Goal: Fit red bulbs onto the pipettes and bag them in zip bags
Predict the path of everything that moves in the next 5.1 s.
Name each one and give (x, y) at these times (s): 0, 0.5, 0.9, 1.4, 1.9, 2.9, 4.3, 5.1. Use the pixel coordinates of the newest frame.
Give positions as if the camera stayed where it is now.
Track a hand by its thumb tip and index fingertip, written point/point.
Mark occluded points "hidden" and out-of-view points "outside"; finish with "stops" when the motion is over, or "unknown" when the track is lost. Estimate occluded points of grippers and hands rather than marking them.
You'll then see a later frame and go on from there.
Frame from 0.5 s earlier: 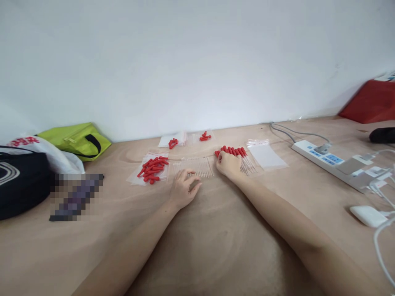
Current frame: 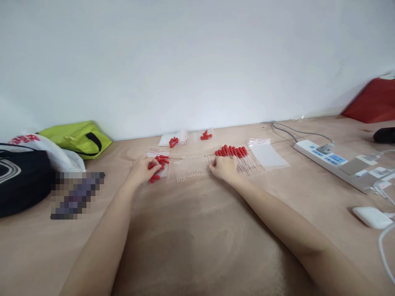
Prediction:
red rubber bulb: hidden (150, 173) (178, 161) (197, 176) (198, 176) (201, 186) (218, 153) hidden
clear glass pipette: hidden hidden (217, 157) (211, 173) (210, 175) (211, 184) hidden hidden
left hand: (161, 166)/(159, 168) (161, 178)/(159, 177) (183, 164)/(179, 157) (200, 180)/(196, 179) (201, 179)/(203, 175) (206, 186)/(207, 186) (187, 170)/(186, 172) (161, 167)/(160, 168)
right hand: (211, 164)/(215, 167) (210, 165)/(213, 166) (219, 162)/(218, 162) (222, 177)/(214, 174) (218, 178)/(212, 177) (219, 183)/(215, 187) (220, 159)/(221, 159) (205, 163)/(208, 164)

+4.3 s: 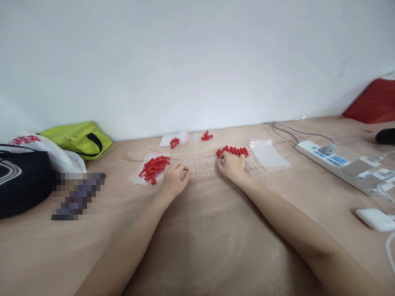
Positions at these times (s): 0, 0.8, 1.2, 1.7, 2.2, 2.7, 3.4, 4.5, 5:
red rubber bulb: hidden hidden (171, 159) (204, 180) (204, 181) (205, 185) (206, 188) (226, 152) hidden
clear glass pipette: hidden hidden (211, 155) (216, 176) (214, 180) (215, 182) (214, 186) hidden hidden
left hand: (189, 171)/(188, 173) (162, 167)/(161, 169) (171, 161)/(172, 160) (206, 183)/(208, 181) (205, 182)/(209, 181) (208, 185)/(211, 187) (210, 191)/(211, 190) (201, 184)/(202, 182) (158, 167)/(156, 168)
right hand: (222, 160)/(222, 159) (207, 164)/(209, 164) (215, 161)/(216, 161) (227, 179)/(220, 178) (222, 181)/(216, 181) (221, 182)/(217, 182) (220, 186)/(216, 189) (225, 158)/(226, 159) (210, 164)/(212, 165)

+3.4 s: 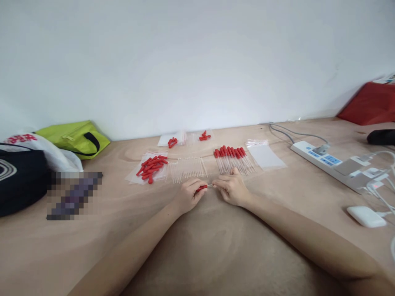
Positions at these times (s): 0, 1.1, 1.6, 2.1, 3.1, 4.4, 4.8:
red rubber bulb: (202, 187) (223, 152) hidden hidden hidden hidden hidden
red rubber bulb: hidden hidden hidden hidden (200, 178) (201, 186) (199, 182)
clear glass pipette: hidden hidden hidden hidden (211, 176) (210, 184) (208, 181)
left hand: (207, 190)/(208, 189) (198, 183)/(199, 181) (155, 166)/(154, 168) (153, 171)/(152, 172) (203, 181)/(205, 178) (205, 186)/(206, 187) (203, 183)/(204, 184)
right hand: (217, 186)/(213, 188) (222, 158)/(223, 159) (207, 164)/(209, 165) (205, 165)/(206, 161) (218, 179)/(213, 177) (216, 184)/(212, 186) (213, 182)/(209, 182)

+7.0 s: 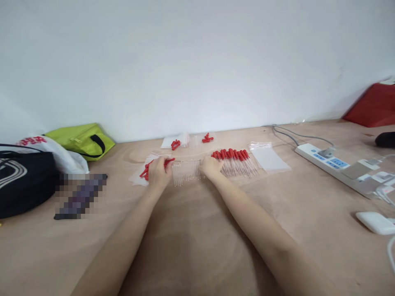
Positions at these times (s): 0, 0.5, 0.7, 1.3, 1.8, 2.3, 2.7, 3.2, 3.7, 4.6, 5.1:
red rubber bulb: (170, 160) (206, 180) (204, 182) (205, 186) (204, 189) (202, 183) (211, 153) stops
clear glass pipette: hidden (219, 174) (214, 179) (213, 185) (212, 188) (209, 183) (218, 162) hidden hidden hidden hidden
left hand: (171, 161)/(171, 159) (206, 182)/(208, 181) (207, 183)/(208, 183) (207, 186)/(209, 187) (207, 189)/(207, 191) (204, 184)/(206, 184) (169, 167)/(168, 164) (159, 169)/(158, 167) (160, 168)/(160, 168) (203, 182)/(204, 180) (202, 183)/(204, 183)
right hand: (202, 167)/(203, 165) (226, 178)/(220, 175) (221, 181)/(216, 179) (220, 184)/(213, 185) (218, 188)/(215, 190) (214, 185)/(211, 185) (220, 166)/(218, 167) (213, 164)/(214, 163) (203, 169)/(204, 169) (224, 179)/(217, 178) (219, 182)/(213, 182)

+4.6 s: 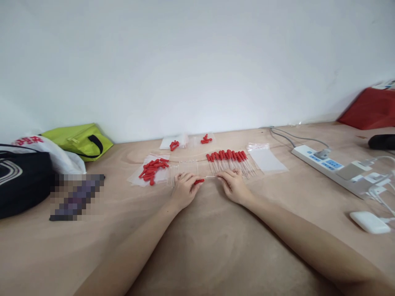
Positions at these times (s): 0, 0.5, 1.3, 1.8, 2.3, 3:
red rubber bulb: (199, 181) (199, 182) (199, 186) (202, 189) (202, 189) (213, 153)
clear glass pipette: (212, 177) (210, 181) (210, 184) (210, 187) (210, 188) (217, 161)
left hand: (202, 183)/(203, 181) (201, 183)/(203, 183) (204, 187)/(204, 188) (205, 189)/(205, 190) (206, 189)/(206, 189) (162, 166)/(160, 163)
right hand: (222, 180)/(215, 179) (218, 183)/(212, 183) (220, 185)/(213, 186) (216, 187)/(213, 190) (214, 187)/(212, 190) (217, 160)/(217, 158)

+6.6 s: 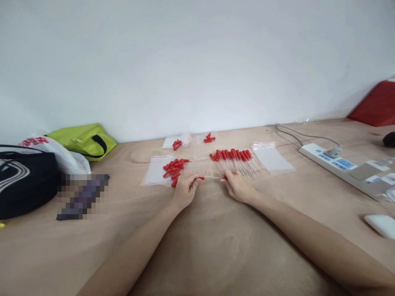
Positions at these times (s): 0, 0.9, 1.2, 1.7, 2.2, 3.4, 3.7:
red rubber bulb: (201, 178) (203, 187) (203, 189) (201, 190) (203, 188) (211, 156) (211, 156)
clear glass pipette: (215, 178) (213, 185) (214, 186) (213, 188) (211, 188) (214, 164) hidden
left hand: (199, 179)/(202, 179) (206, 187)/(206, 188) (206, 189)/(206, 191) (207, 191)/(206, 192) (207, 189)/(207, 188) (175, 168)/(175, 167) (176, 167)/(175, 168)
right hand: (223, 180)/(223, 183) (220, 184)/(221, 187) (220, 185)/(223, 188) (219, 186)/(220, 190) (214, 188)/(214, 187) (212, 165)/(214, 166) (213, 166)/(216, 169)

